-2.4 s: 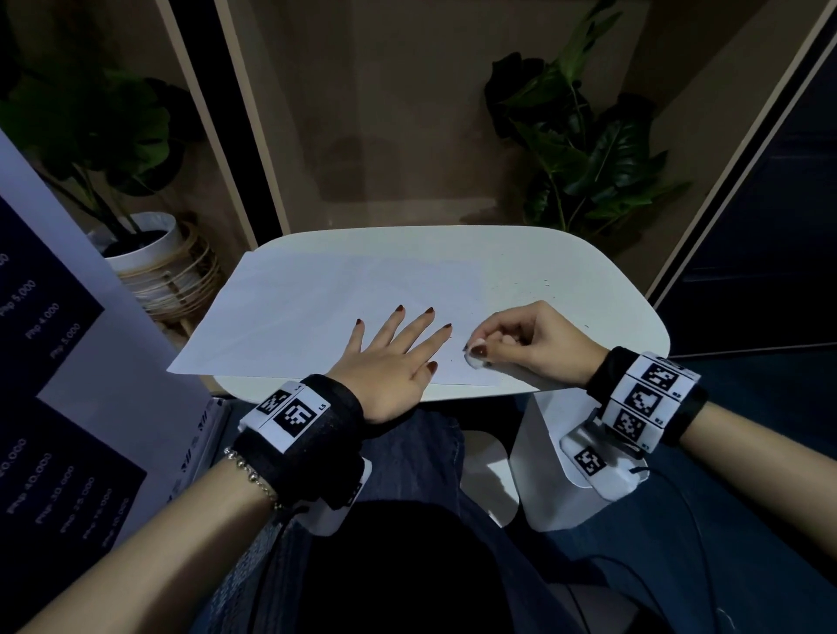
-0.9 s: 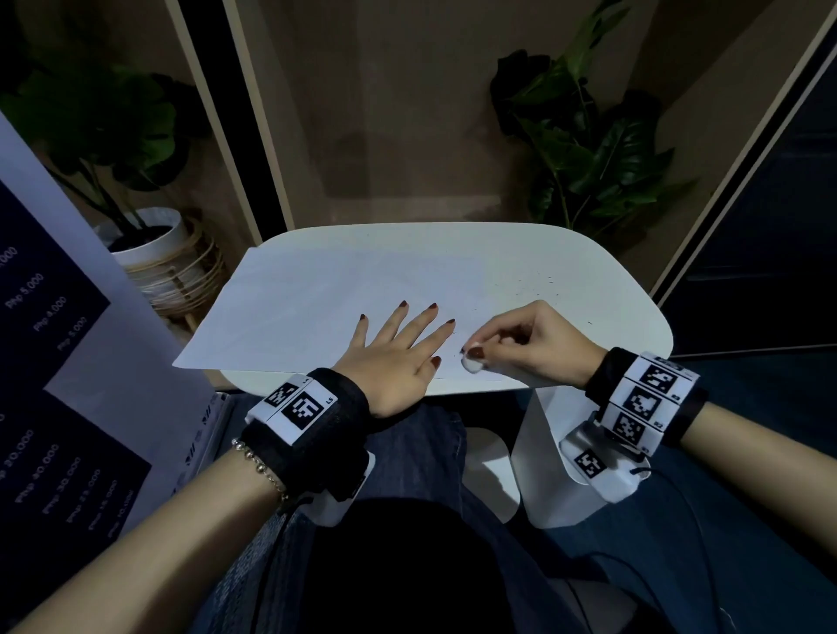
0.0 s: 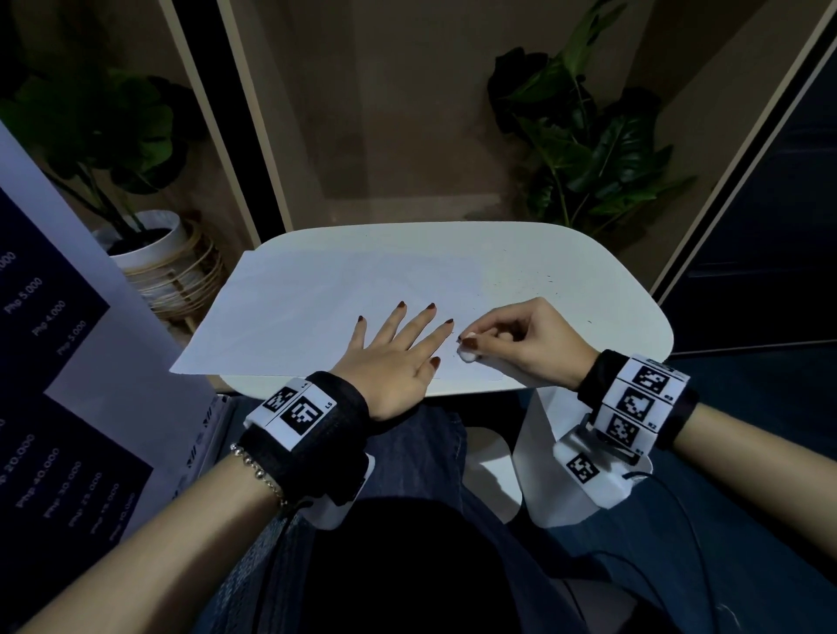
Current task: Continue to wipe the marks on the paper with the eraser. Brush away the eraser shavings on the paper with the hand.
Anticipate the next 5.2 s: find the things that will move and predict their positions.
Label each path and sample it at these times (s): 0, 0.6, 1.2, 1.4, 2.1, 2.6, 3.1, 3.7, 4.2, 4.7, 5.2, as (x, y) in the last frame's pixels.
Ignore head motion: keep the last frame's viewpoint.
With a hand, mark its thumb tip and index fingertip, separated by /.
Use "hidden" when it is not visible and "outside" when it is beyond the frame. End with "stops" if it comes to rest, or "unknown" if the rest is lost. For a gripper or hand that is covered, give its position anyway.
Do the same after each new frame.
white sheet of paper: (345, 311) (345, 311) (345, 311) (345, 311) (345, 311) (345, 311) (345, 311) (355, 310) (360, 316) (371, 320) (365, 317)
small white eraser: (467, 353) (491, 319) (486, 350) (492, 371) (485, 354) (492, 372) (487, 315) (509, 266) (502, 299) hidden hidden
left hand: (434, 354)/(451, 317) (433, 353)/(452, 318) (455, 359)/(470, 323) (456, 360)/(471, 323) (455, 360)/(469, 325) (454, 361)/(469, 325) (453, 363)/(467, 324) (291, 306)/(301, 260) (341, 368)/(341, 299) (362, 373)/(363, 308) (359, 365)/(339, 303)
right hand: (466, 342)/(462, 342) (496, 311)/(491, 317) (488, 339)/(485, 342) (492, 360)/(488, 361) (485, 345)/(481, 347) (488, 358)/(484, 360) (492, 307)/(487, 309) (498, 271)/(480, 269) (493, 297)/(485, 297) (516, 282)/(506, 275) (515, 271)/(504, 267)

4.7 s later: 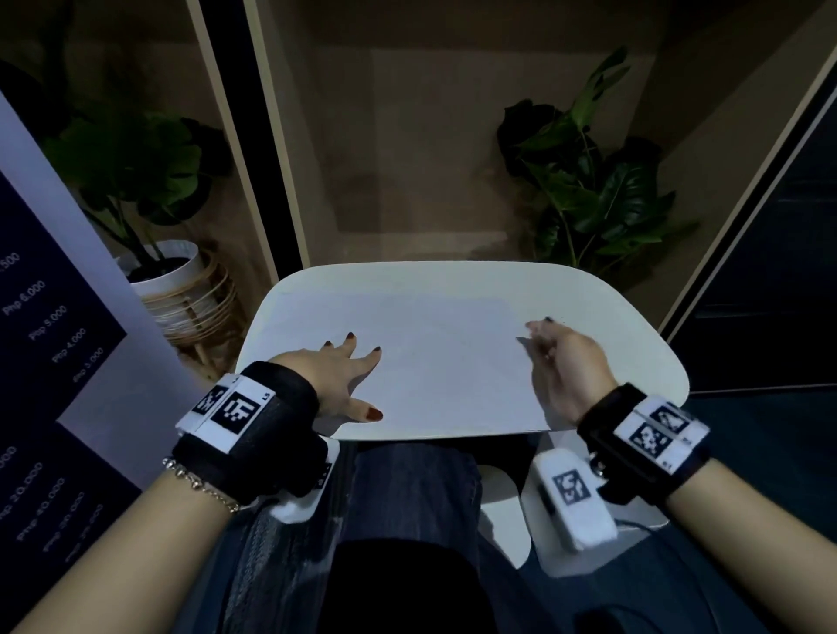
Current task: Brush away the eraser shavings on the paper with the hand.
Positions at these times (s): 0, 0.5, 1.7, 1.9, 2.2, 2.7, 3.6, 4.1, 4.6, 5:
white sheet of paper: (390, 358) (383, 355) (384, 356) (382, 355) (385, 355) (381, 352) (371, 349) (374, 349) (386, 359) (382, 357)
small white eraser: hidden hidden (412, 351) (418, 353) (427, 357) (433, 383) (492, 361) (498, 359) (506, 357) (489, 314)
left hand: (379, 412)/(381, 345) (377, 403)/(357, 339) (331, 376)/(341, 358) (323, 365)/(332, 342) (317, 360)/(315, 350) (308, 366)/(305, 344) (369, 391)/(376, 345) (386, 375)/(382, 335) (430, 379)/(434, 339) (443, 372)/(438, 341)
right hand: (532, 324)/(522, 317) (530, 313)/(520, 308) (408, 338)/(392, 340) (521, 303)/(511, 300) (423, 345)/(414, 355) (424, 376)/(413, 392) (485, 358)/(478, 369) (500, 376)/(514, 405) (506, 345)/(510, 375) (490, 304)/(482, 322)

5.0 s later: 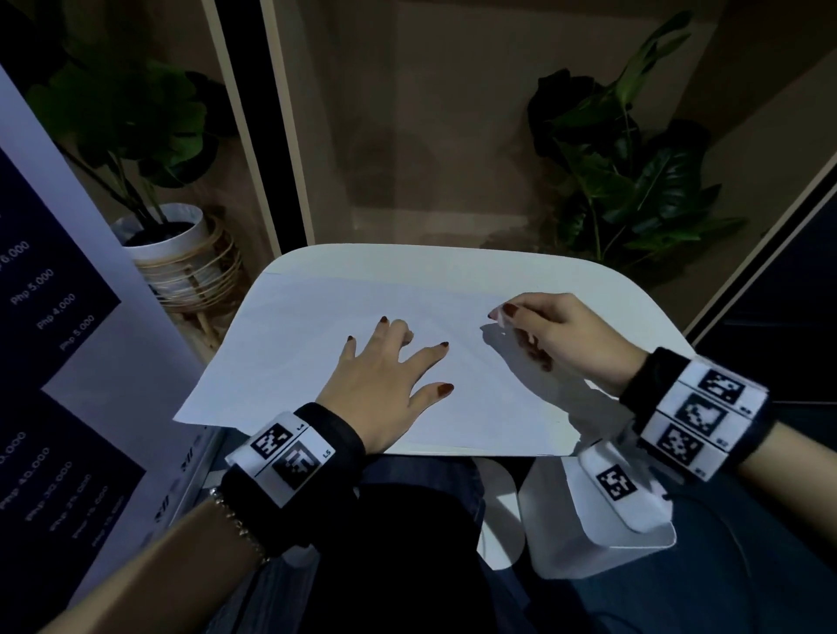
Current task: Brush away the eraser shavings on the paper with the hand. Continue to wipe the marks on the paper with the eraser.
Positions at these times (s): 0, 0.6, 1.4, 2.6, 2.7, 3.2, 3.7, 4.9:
white sheet of paper: (379, 356) (366, 366) (359, 362) stops
small white eraser: (504, 315) (487, 353) (468, 351) (465, 367) (479, 341) (476, 343) (485, 350) (479, 323)
left hand: (446, 377)/(444, 340) (458, 385)/(454, 340) (459, 394)/(447, 333) (460, 397)/(449, 335) stops
right hand: (505, 304)/(494, 324) (484, 350)/(493, 353) (467, 351)/(478, 345) (461, 372)/(475, 365) (474, 345)/(485, 338) (479, 346)/(479, 347) (486, 356)/(495, 352) (474, 321)/(485, 320)

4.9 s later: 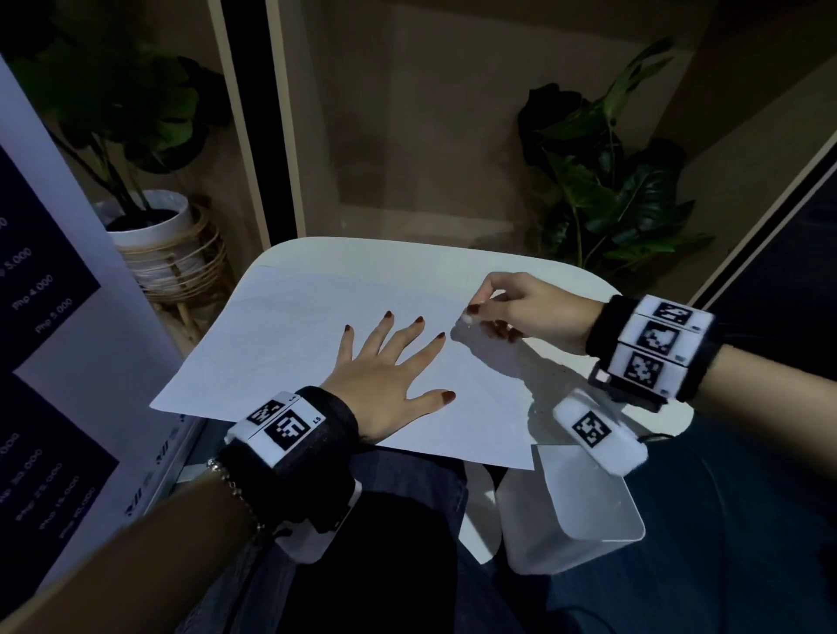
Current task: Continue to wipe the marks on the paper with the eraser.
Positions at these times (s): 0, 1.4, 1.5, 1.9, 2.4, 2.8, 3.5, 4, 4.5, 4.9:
white sheet of paper: (349, 356) (384, 351) (384, 350) (374, 351) stops
small white eraser: (469, 318) (531, 379) (533, 367) (492, 347) (430, 318) (428, 325) (420, 321) (421, 375) (418, 383) (414, 364)
left hand: (450, 391)/(442, 332) (366, 409)/(388, 332) (373, 408)/(392, 333) (394, 410)/(391, 324) (409, 376)/(405, 325) (411, 379)/(407, 327) (412, 380)/(396, 322) (411, 385)/(394, 323) (418, 397)/(395, 324) (420, 397)/(377, 319)
right hand: (465, 315)/(475, 315) (527, 384)/(538, 387) (535, 368)/(541, 372) (495, 348)/(502, 355) (425, 319)/(443, 332) (426, 321)/(442, 330) (416, 321)/(433, 326) (417, 377)/(436, 385) (414, 389)/(436, 392) (413, 365)/(433, 368)

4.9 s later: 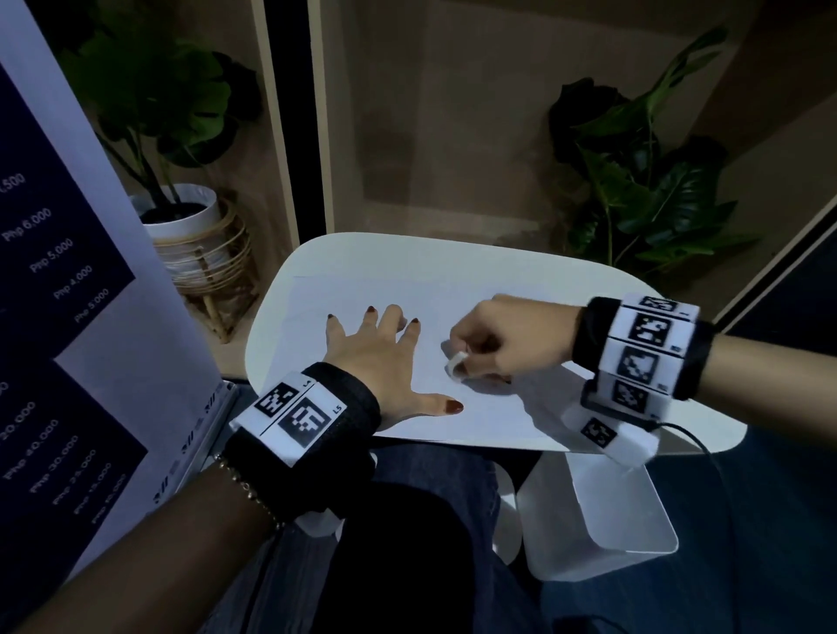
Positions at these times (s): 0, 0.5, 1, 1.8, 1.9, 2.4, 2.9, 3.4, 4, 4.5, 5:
small white eraser: (455, 365) (529, 323) (486, 353) (541, 305) (545, 317) (532, 362) (534, 363) (517, 380) (532, 368) (522, 340) (479, 383)
left hand: (462, 399)/(415, 317) (464, 398)/(446, 326) stops
right hand: (454, 365)/(475, 369) (524, 325)/(534, 324) (483, 353)/(490, 354) (536, 306)/(539, 304) (540, 319)/(543, 317) (529, 365)/(529, 366) (528, 367)/(527, 368) (518, 383)/(512, 380) (528, 375)/(526, 367) (518, 346)/(519, 341) (481, 394)/(474, 386)

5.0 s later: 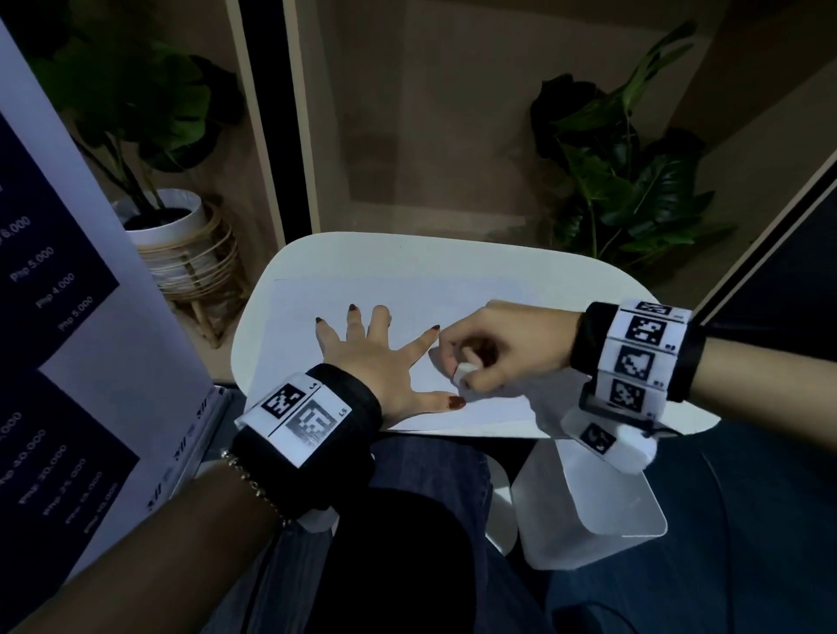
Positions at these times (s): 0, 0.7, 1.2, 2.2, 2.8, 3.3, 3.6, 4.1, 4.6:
white sheet of paper: (400, 350) (415, 344) (414, 341) (416, 315) stops
small white eraser: (463, 375) (515, 347) (519, 327) (509, 351) (498, 340) (494, 338) (475, 354) (481, 350) (494, 340)
left hand: (460, 395)/(434, 322) (354, 365)/(350, 291) (347, 404)/(362, 310) (411, 378)/(386, 312) (443, 409)/(459, 343) stops
right hand: (465, 386)/(457, 378) (512, 347)/(509, 350) (516, 323)/(517, 325) (511, 350)/(512, 353) (498, 338)/(501, 341) (499, 333)/(491, 336) (479, 347)/(482, 360) (479, 346)/(482, 359) (495, 337)/(493, 348)

